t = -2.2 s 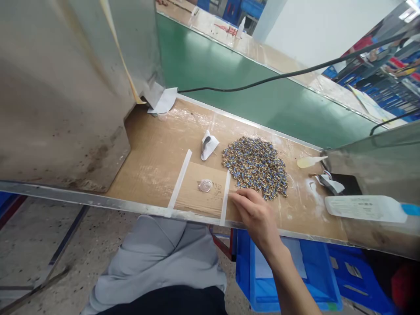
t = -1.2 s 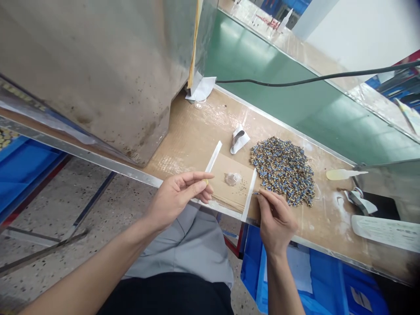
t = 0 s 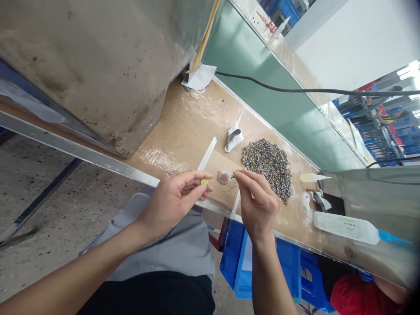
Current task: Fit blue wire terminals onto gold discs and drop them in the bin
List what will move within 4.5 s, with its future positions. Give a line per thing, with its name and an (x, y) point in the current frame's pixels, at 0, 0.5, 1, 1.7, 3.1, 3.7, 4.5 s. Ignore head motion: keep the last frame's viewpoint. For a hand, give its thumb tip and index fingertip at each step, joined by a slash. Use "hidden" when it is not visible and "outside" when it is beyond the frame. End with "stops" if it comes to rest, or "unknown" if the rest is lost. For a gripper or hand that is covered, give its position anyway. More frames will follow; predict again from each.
gold disc: (205, 182) (204, 183) (205, 182) (207, 188) (221, 208) (222, 213) (228, 218)
blue wire terminal: (232, 176) (231, 177) (237, 177) (247, 183) (225, 209) (225, 216) (233, 219)
left hand: (207, 186)/(214, 179) (208, 186)/(214, 179) (209, 186)/(214, 179) (212, 192)/(216, 184) (221, 212)/(233, 202) (219, 217)/(230, 213) (227, 225)/(240, 219)
right hand: (243, 180)/(233, 175) (241, 181)/(230, 175) (246, 181)/(238, 174) (252, 188)/(250, 182) (235, 217)/(231, 212) (228, 227)/(228, 227) (240, 228)/(240, 227)

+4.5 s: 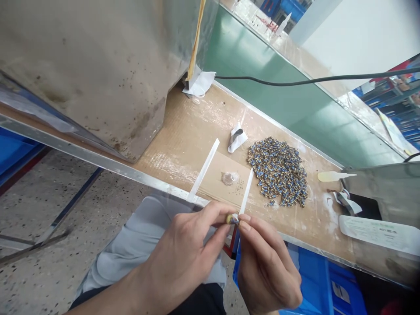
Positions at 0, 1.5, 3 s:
left hand: (229, 226)/(242, 220) (227, 224)/(235, 230) (227, 231)/(228, 236)
right hand: (243, 230)/(241, 228) (237, 242)/(238, 240) (241, 232)/(236, 224)

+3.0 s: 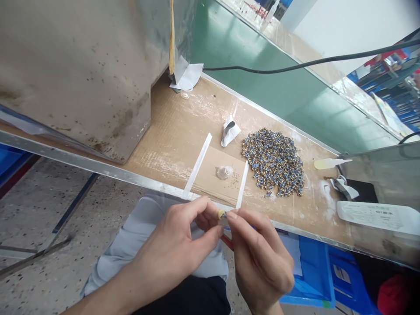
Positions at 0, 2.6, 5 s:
left hand: (221, 225)/(222, 230) (262, 245)/(244, 250) (162, 214)/(162, 205)
right hand: (236, 226)/(228, 218) (300, 230)/(301, 232) (243, 173)/(238, 169)

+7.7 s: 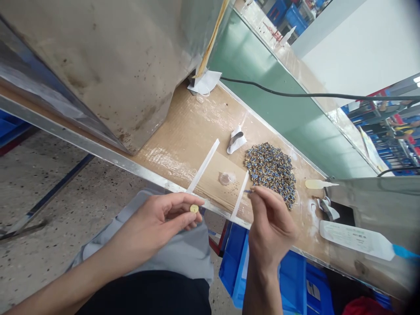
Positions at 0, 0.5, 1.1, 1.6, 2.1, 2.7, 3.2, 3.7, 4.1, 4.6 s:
gold disc: (194, 208) (207, 211) (207, 211) (211, 212) (214, 219) (213, 219) (212, 221) (209, 223) (206, 222) (221, 223)
blue wire terminal: (248, 192) (221, 212) (237, 214) (230, 217) (222, 218) (219, 219) (217, 221) (213, 222) (210, 221) (225, 229)
left hand: (199, 211)/(203, 205) (211, 215)/(218, 210) (212, 209)/(215, 209) (220, 219)/(222, 210) (222, 226)/(228, 209) (222, 227)/(230, 210) (219, 226)/(233, 212) (211, 225)/(221, 232) (208, 225)/(222, 222) (217, 229)/(225, 235)
right hand: (252, 195)/(253, 190) (228, 216)/(229, 214) (243, 217)/(243, 214) (236, 217)/(237, 215) (228, 220)/(229, 218) (226, 222)/(224, 221) (224, 227)/(222, 225) (224, 228)/(217, 228) (221, 226)/(214, 226) (230, 236)/(232, 238)

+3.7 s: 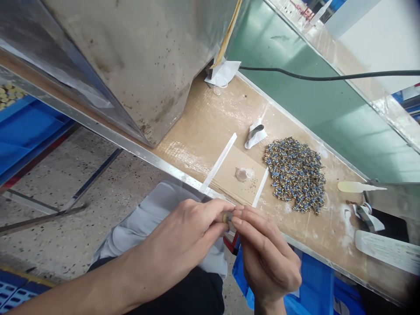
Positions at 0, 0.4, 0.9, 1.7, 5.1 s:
gold disc: (225, 218) (222, 216) (238, 219) (241, 220) hidden
blue wire terminal: (229, 217) (227, 216) (242, 226) (244, 226) hidden
left hand: (228, 220)/(238, 228) (224, 220)/(239, 219) (234, 225)/(243, 232) (236, 223)/(244, 234) (252, 222)/(244, 219)
right hand: (241, 225)/(234, 224) (238, 223)/(231, 222) (247, 234)/(251, 236) (248, 237)/(251, 236) (342, 280)/(327, 274)

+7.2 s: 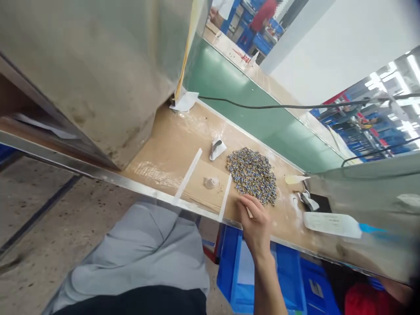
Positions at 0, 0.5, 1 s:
blue wire terminal: hidden (226, 185) (214, 181)
right hand: (242, 203)/(236, 199) (233, 189)/(229, 185) (223, 185)/(217, 181)

